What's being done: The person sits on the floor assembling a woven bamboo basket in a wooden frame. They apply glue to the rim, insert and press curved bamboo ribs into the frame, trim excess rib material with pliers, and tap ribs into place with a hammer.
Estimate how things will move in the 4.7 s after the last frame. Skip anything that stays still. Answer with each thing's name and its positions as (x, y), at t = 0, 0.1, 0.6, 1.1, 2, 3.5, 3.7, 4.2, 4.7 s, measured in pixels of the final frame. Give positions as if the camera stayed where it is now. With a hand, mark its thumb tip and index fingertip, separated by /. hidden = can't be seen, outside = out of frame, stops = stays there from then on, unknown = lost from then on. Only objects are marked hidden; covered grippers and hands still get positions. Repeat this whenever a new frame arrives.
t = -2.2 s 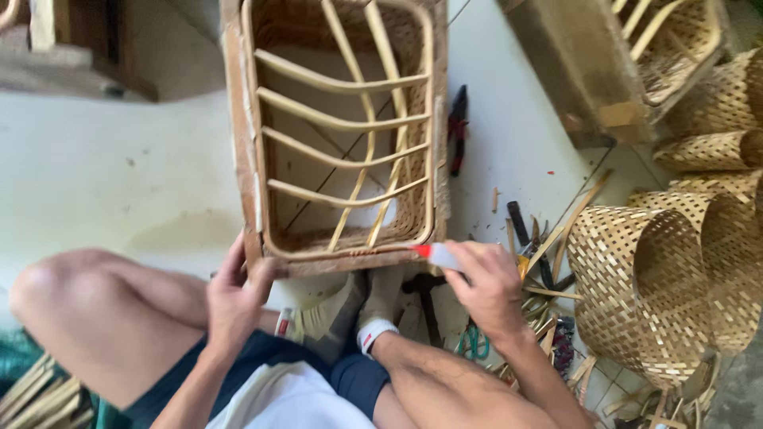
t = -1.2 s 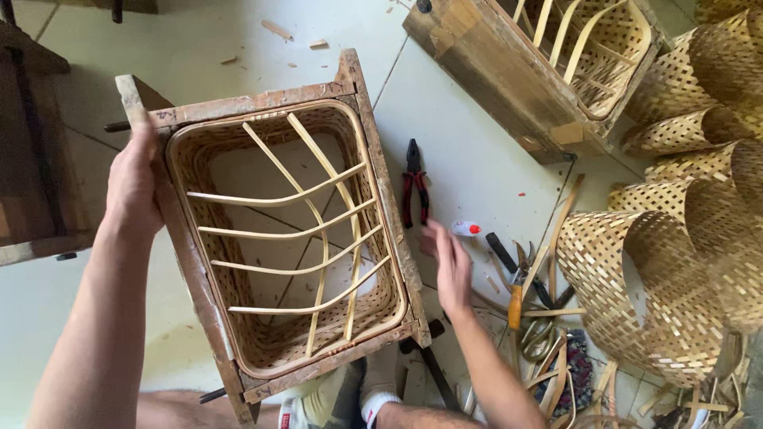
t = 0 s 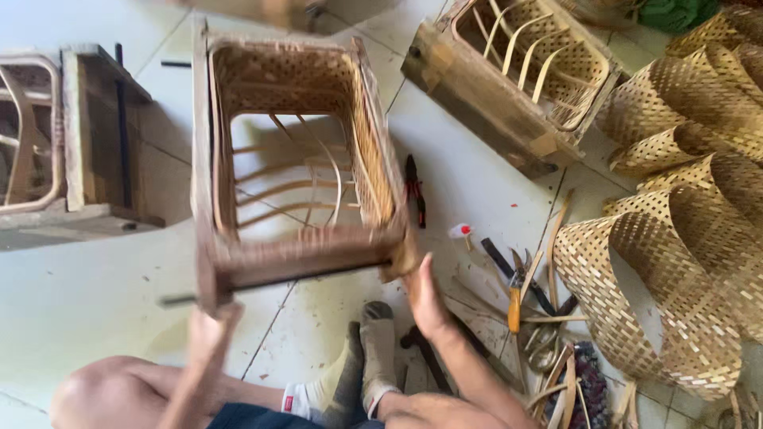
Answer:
wooden frame with woven basket: (298, 161) (300, 187) (306, 183) (317, 179) (329, 176) (322, 181) (316, 183) (316, 183) (312, 178)
dark ball-peen hammer: (423, 349) (423, 349) (435, 348) (581, 267) (356, 197) (347, 121) (347, 91) (341, 103) (312, 103)
left hand: (229, 296)/(231, 298) (264, 319)/(260, 308) (200, 309)/(171, 287) (250, 204)/(223, 166) (266, 204)/(224, 169) (264, 208)/(221, 172) (262, 212)/(221, 174) (258, 216)/(219, 176) (253, 215)/(216, 175)
right hand: (434, 254)/(404, 243) (423, 278)/(398, 279) (433, 376)/(449, 352) (564, 264)/(554, 288) (346, 196)/(353, 196) (339, 133)/(342, 134) (334, 106)/(354, 124) (321, 132)/(320, 119) (293, 115)/(301, 117)

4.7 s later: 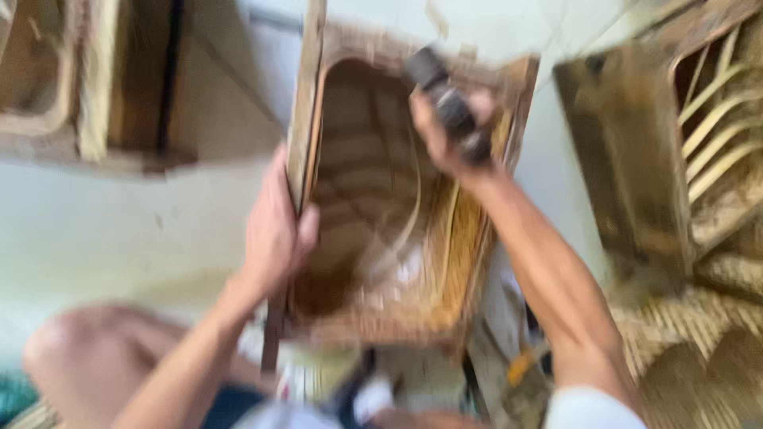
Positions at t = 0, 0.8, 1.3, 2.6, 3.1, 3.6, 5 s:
wooden frame with woven basket: (399, 191) (404, 186) (402, 182) (388, 216) (381, 226) (376, 246) (372, 215)
dark ball-peen hammer: (451, 107) (455, 281) (479, 216) (559, 413) (419, 371) (431, 371) (431, 371)
knife with long wooden handle: (476, 390) (476, 390) (476, 390) (476, 390) (476, 390) (468, 385) (491, 399)
left hand: (312, 209)/(284, 144) (320, 188)/(288, 131) (323, 186)/(288, 127) (352, 273)/(356, 241) (356, 328)/(358, 310) (352, 354)/(355, 324) (393, 344)/(423, 319)
right hand: (410, 98)/(416, 100) (424, 265)/(426, 261) (440, 206)/(448, 201) (547, 380)/(529, 374) (407, 370)/(421, 359) (472, 362)/(485, 355) (461, 386)/(459, 353)

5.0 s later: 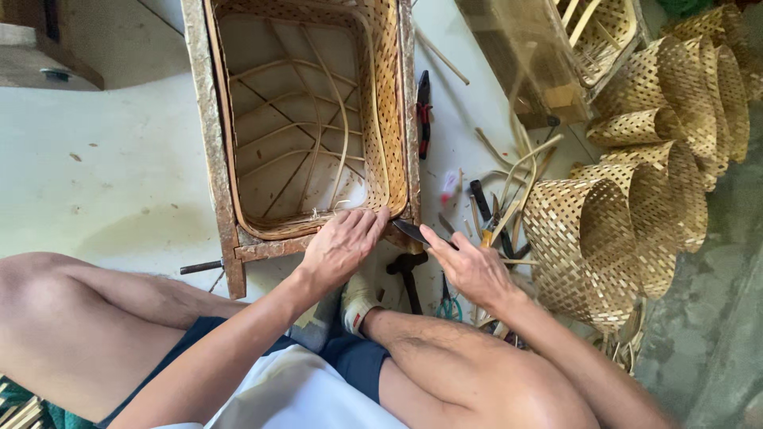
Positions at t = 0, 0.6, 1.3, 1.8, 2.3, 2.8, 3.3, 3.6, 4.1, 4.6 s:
wooden frame with woven basket: (308, 119) (310, 113) (311, 96) (306, 96) (305, 99) (299, 84) (298, 82) (296, 89) (302, 89) (310, 99)
knife with long wooden handle: (459, 250) (475, 259) (340, 247) (317, 255) (317, 266) (332, 261) (327, 65) (199, 24) outside outside
left hand: (362, 240)/(382, 205) (207, 227)/(177, 192) (263, 215)/(219, 176) (233, 206)/(227, 172) (270, 206)/(215, 166) (265, 202)/(209, 161) (261, 169)/(186, 126) (262, 161)/(182, 120) (263, 153)/(185, 117) (232, 84)/(185, 20)
right hand: (433, 256)/(422, 226) (447, 255)/(435, 222) (322, 255)/(313, 233) (307, 260)/(300, 234) (317, 277)/(309, 241) (333, 272)/(316, 237) (301, 101)/(264, 83) (225, 91)/(250, 82) outside outside

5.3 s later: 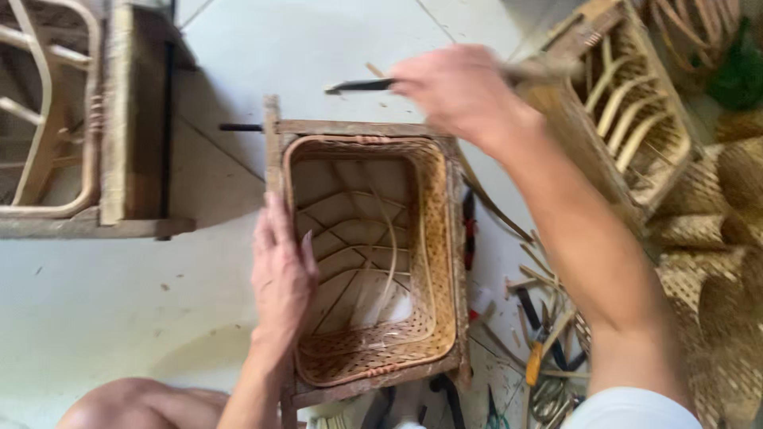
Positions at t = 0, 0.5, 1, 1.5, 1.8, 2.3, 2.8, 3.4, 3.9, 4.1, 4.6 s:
wooden frame with woven basket: (370, 256) (356, 259) (346, 261) (354, 253) (350, 250) (356, 250) (356, 239) (360, 244) (363, 248) (370, 245) (370, 245)
knife with long wooden handle: (447, 77) (514, 143) (467, 111) (517, 226) (503, 238) (506, 204) (536, 282) outside outside (544, 389) (516, 342)
left hand: (308, 239)/(267, 197) (403, 159)/(383, 90) (402, 153)/(369, 128) (423, 172)/(407, 134) (449, 256)/(424, 234) (455, 260)/(429, 232) (438, 276)/(426, 250) (395, 372)/(401, 342) (398, 377)/(403, 338) (368, 388)/(372, 350) (331, 406)/(328, 369)
right hand: (392, 92)/(399, 95) (471, 143)/(479, 154) (457, 121)/(457, 120) (492, 193)/(491, 206) (471, 199)/(478, 213) (469, 181)/(479, 195) (501, 241)/(511, 254) (488, 370)/(500, 387) (541, 384)/(536, 381) (529, 357)/(536, 350) (462, 293)/(452, 271)

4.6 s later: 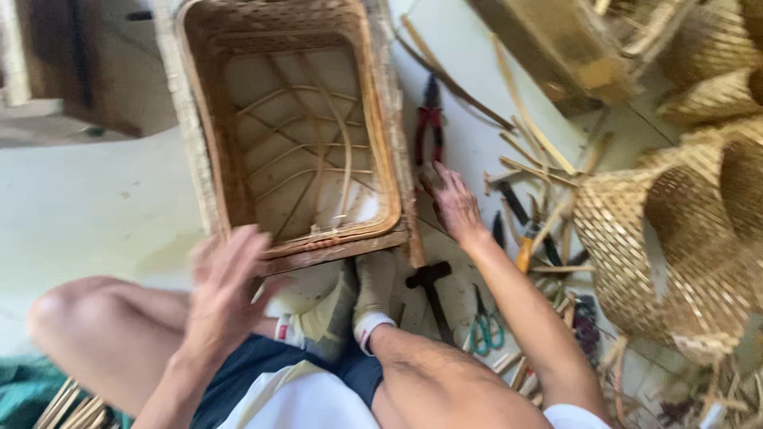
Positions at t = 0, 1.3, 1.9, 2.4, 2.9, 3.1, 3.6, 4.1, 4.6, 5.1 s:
long thin bamboo strip: hidden (81, 365) (40, 392) (104, 357) (152, 317) (182, 330) (333, 269) outside (443, 242) (318, 225)
left hand: (275, 282)/(260, 241) (90, 382)/(75, 374) (74, 380)/(66, 367) (280, 314)/(247, 298) (138, 308)/(155, 291) (210, 295)/(229, 280) (25, 365)/(9, 371) (35, 264)/(65, 209) (78, 269)/(37, 243) (228, 79)/(183, 4)
right hand: (441, 195)/(427, 171) (526, 141)/(532, 123) (519, 149)/(528, 129) (307, 205)/(283, 200) (290, 214)/(281, 198) (316, 167)/(303, 160) outside (339, 186)/(290, 149) (445, 246)/(431, 211) (402, 72)/(418, 29)

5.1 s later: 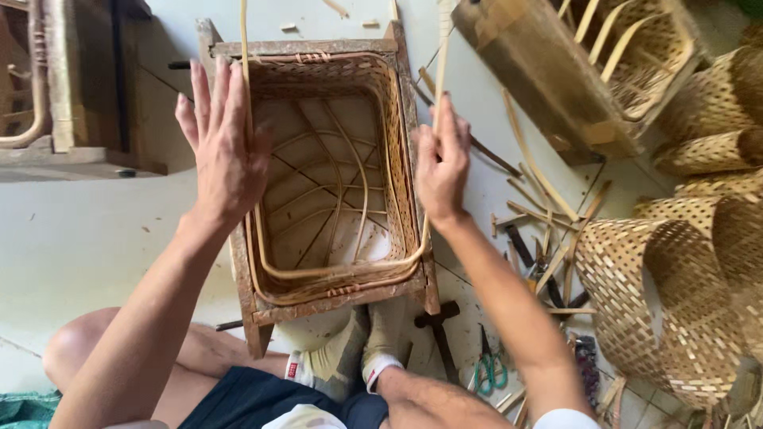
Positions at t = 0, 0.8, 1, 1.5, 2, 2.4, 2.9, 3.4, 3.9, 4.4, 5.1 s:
long thin bamboo strip: (340, 271) (342, 288) (346, 284) (375, 280) (324, 297) (337, 297) (338, 296) (336, 300) (339, 300) (341, 304) (371, 280)
left hand: (263, 133)/(232, 70) (255, 164)/(236, 116) (318, 274)/(279, 276) (373, 276)/(363, 272) (406, 292)/(403, 286) (335, 78)/(356, 33) (293, 92)/(307, 84) (308, 83)/(330, 66) (314, 93)/(339, 65) (371, 87)/(349, 31) (257, 118)/(213, 75)
right hand: (423, 132)/(440, 97) (387, 153)/(386, 118) (393, 151)/(402, 113) (392, 151)/(401, 115) (390, 154)/(398, 117) (393, 162)/(398, 125) (377, 171)/(426, 122) (396, 166)/(420, 138) (394, 168)/(418, 140) (378, 94)/(396, 82) (282, 311)/(288, 304)

